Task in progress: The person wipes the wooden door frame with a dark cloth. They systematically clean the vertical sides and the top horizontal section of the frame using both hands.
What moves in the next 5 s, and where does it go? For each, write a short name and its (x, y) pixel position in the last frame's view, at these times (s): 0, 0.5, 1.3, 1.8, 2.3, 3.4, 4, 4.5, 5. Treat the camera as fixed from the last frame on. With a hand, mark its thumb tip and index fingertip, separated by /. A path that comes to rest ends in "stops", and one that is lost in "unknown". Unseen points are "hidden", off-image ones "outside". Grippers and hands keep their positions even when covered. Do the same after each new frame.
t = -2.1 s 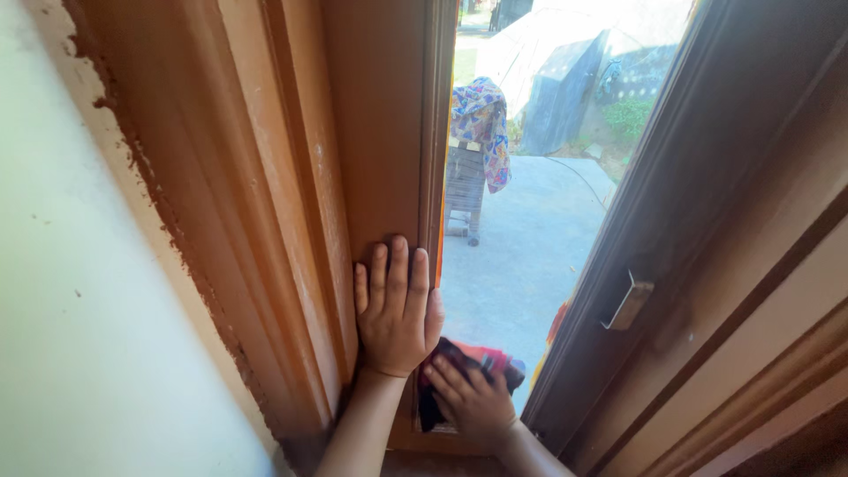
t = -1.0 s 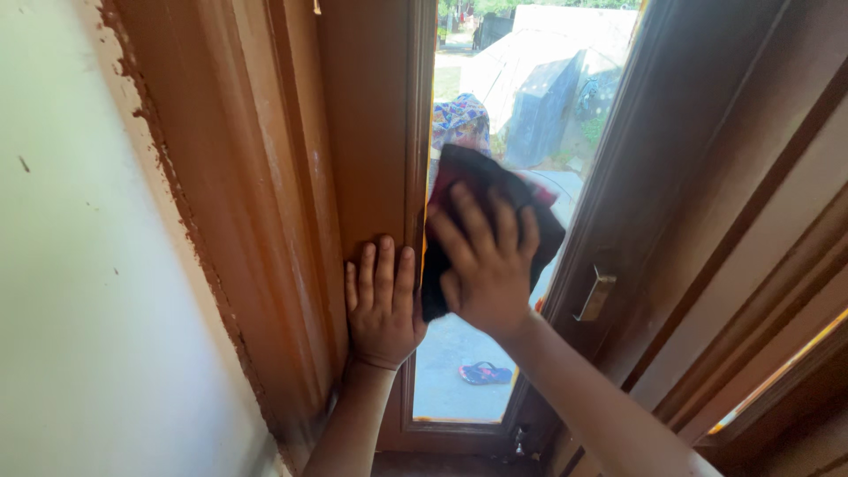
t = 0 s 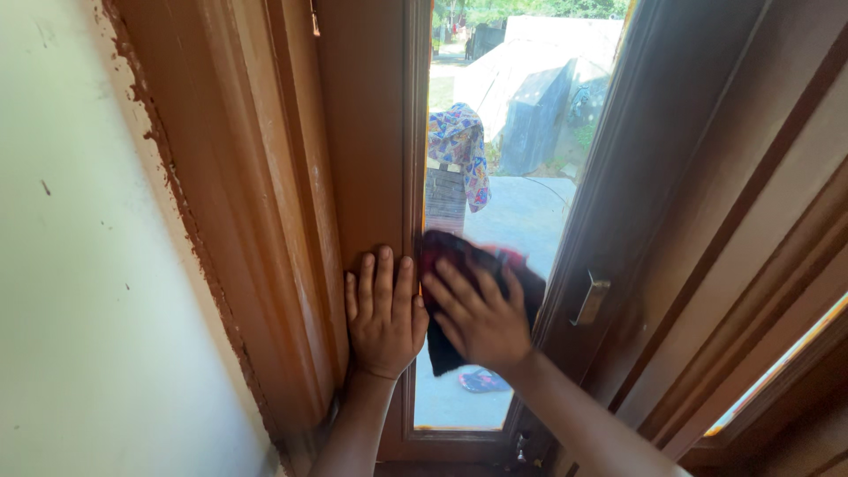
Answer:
dark red and black cloth: (477, 294) (504, 196) (553, 91) (483, 236) (476, 247) (483, 189) (443, 268) (497, 273) (445, 309)
left hand: (416, 296)/(406, 258) (418, 299)/(408, 259) (420, 300)/(409, 258) (441, 305)/(429, 259) (497, 293)/(478, 240) (529, 251)/(530, 201) (483, 313)/(471, 267) (528, 323)/(521, 293) (477, 347)/(473, 315)
right hand: (438, 313)/(430, 275) (449, 218)/(464, 166) (494, 101)/(515, 18) (437, 265)/(429, 212) (586, 117)/(629, 51) (586, 178)/(600, 116) (579, 191)/(596, 131) (592, 200)/(589, 140) (580, 200)/(579, 144)

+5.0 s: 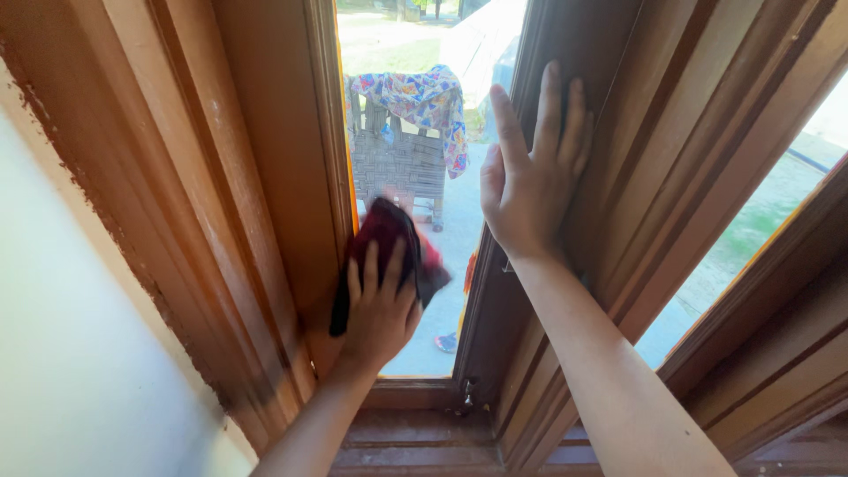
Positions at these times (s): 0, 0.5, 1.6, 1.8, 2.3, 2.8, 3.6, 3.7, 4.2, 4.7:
dark red and black cloth: (387, 265) (444, 234) outside outside (399, 109) outside outside outside (442, 6) outside
left hand: (418, 301)/(414, 271) (469, 282)/(479, 250) outside (483, 91)/(510, 9) (408, 190)/(450, 142) outside outside outside (528, 76)/outside outside
right hand: (501, 150)/(494, 89) (493, 150)/(502, 90) (486, 188)/(484, 133) (481, 192)/(495, 133) (474, 89)/(490, 25) outside outside outside outside outside

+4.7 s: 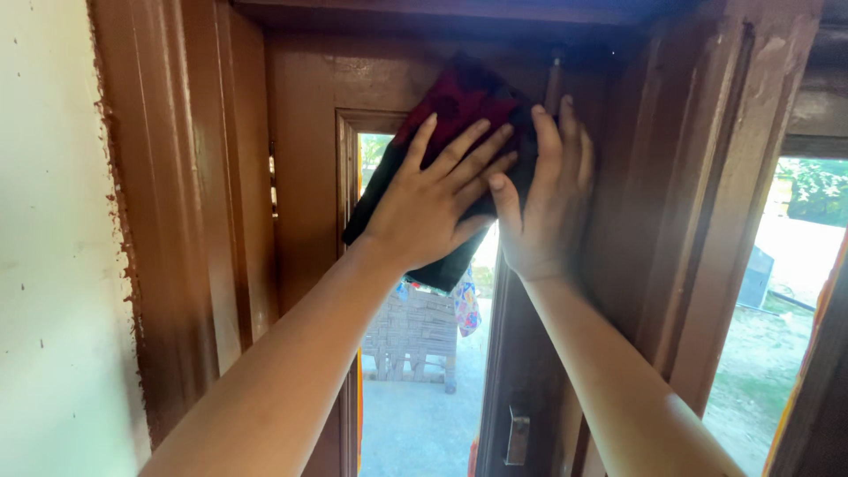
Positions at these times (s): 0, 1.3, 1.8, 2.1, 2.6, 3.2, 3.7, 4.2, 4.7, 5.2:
dark red and black cloth: (444, 170) (332, 153) (328, 272) (371, 151) (472, 368) (476, 192) (310, 165) (394, 346) (378, 214) (347, 162)
left hand: (496, 225)/(507, 158) (381, 153)/(364, 97) (369, 277)/(362, 240) (426, 144)/(396, 84) (532, 402)/(532, 343) (533, 228)/(508, 160) (372, 166)/(335, 115) (437, 382)/(420, 347) (409, 262)/(457, 215) (389, 194)/(385, 113)
right hand: (493, 176)/(541, 108) (495, 175)/(516, 139) (503, 179)/(520, 147) (505, 173)/(549, 132) (524, 169)/(553, 123) (516, 143)/(533, 97) (515, 223)/(506, 165) (504, 237)/(490, 177) (482, 148)/(438, 95) (451, 142)/(441, 88)

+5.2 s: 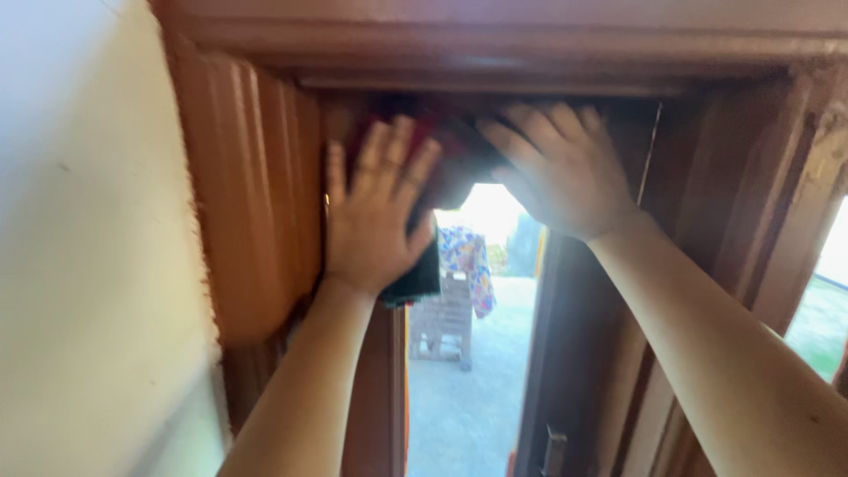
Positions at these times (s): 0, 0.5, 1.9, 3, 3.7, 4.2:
dark red and black cloth: (404, 192) (396, 207) (378, 260) (379, 259) (378, 251) hidden
left hand: (441, 220)/(442, 149) (430, 227)/(413, 161) (407, 258)/(410, 216) (424, 269)/(431, 213) (422, 259)/(428, 204) unknown
right hand: (500, 174)/(494, 127) (540, 195)/(563, 142) (543, 203)/(548, 164) (544, 203)/(551, 167) stops

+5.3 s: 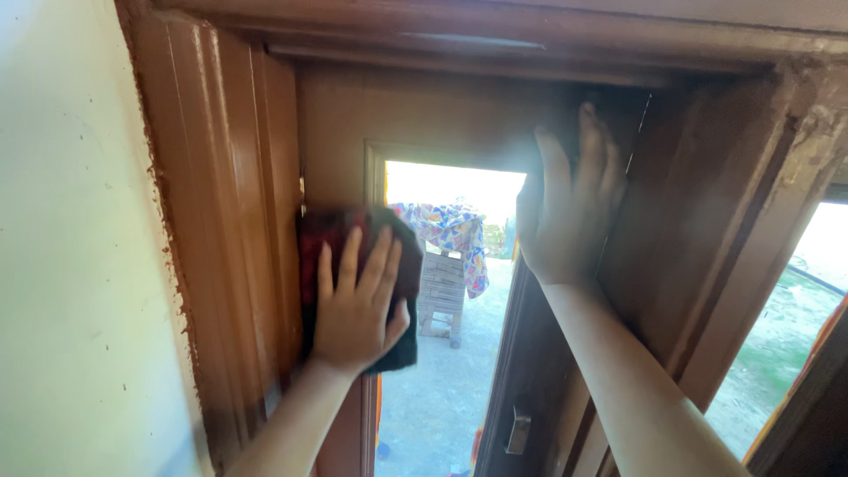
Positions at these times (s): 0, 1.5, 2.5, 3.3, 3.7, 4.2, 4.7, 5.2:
dark red and black cloth: (360, 285) (473, 198) (402, 173) (433, 335) (410, 247) (486, 229) (415, 345) (406, 211)
left hand: (403, 299)/(394, 242) (524, 204)/(519, 142) (465, 196)/(475, 130) (431, 361)/(474, 336) (434, 266)/(456, 210) (524, 241)/(520, 183) (438, 371)/(448, 322) (461, 214)/(433, 152)
right hand: (536, 171)/(544, 131) (511, 184)/(566, 123) (503, 200)/(540, 146) (506, 203)/(542, 157) (523, 199)/(541, 158) (502, 212)/(557, 159) (512, 208)/(541, 166) (502, 209)/(541, 165)

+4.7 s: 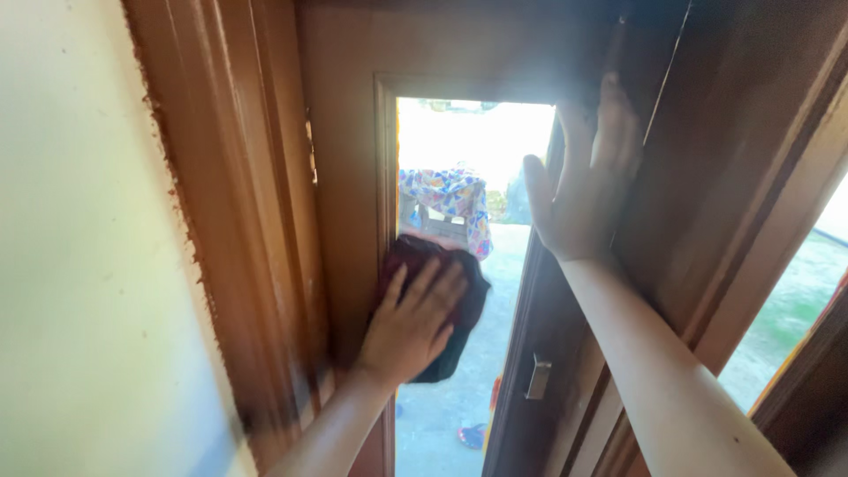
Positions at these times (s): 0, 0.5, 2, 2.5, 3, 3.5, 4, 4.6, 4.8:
dark red and black cloth: (429, 305) (415, 162) (419, 188) (435, 202) (465, 309) (457, 261) (468, 297) (458, 280) (459, 337)
left hand: (454, 330)/(463, 280) (475, 164)/(442, 94) (433, 205)/(422, 165) (383, 242)/(381, 205) (381, 249)/(378, 204) (383, 250)/(374, 208) (377, 251)/(378, 205) (383, 256)/(378, 211) (400, 263)/(374, 210)
right hand: (530, 153)/(563, 102) (520, 154)/(562, 102) (388, 201)/(415, 132) (391, 193)/(396, 142) (414, 315)/(401, 278) (402, 258)/(404, 226) (410, 300)/(407, 268) (402, 284)/(407, 246) (400, 350)/(399, 310)

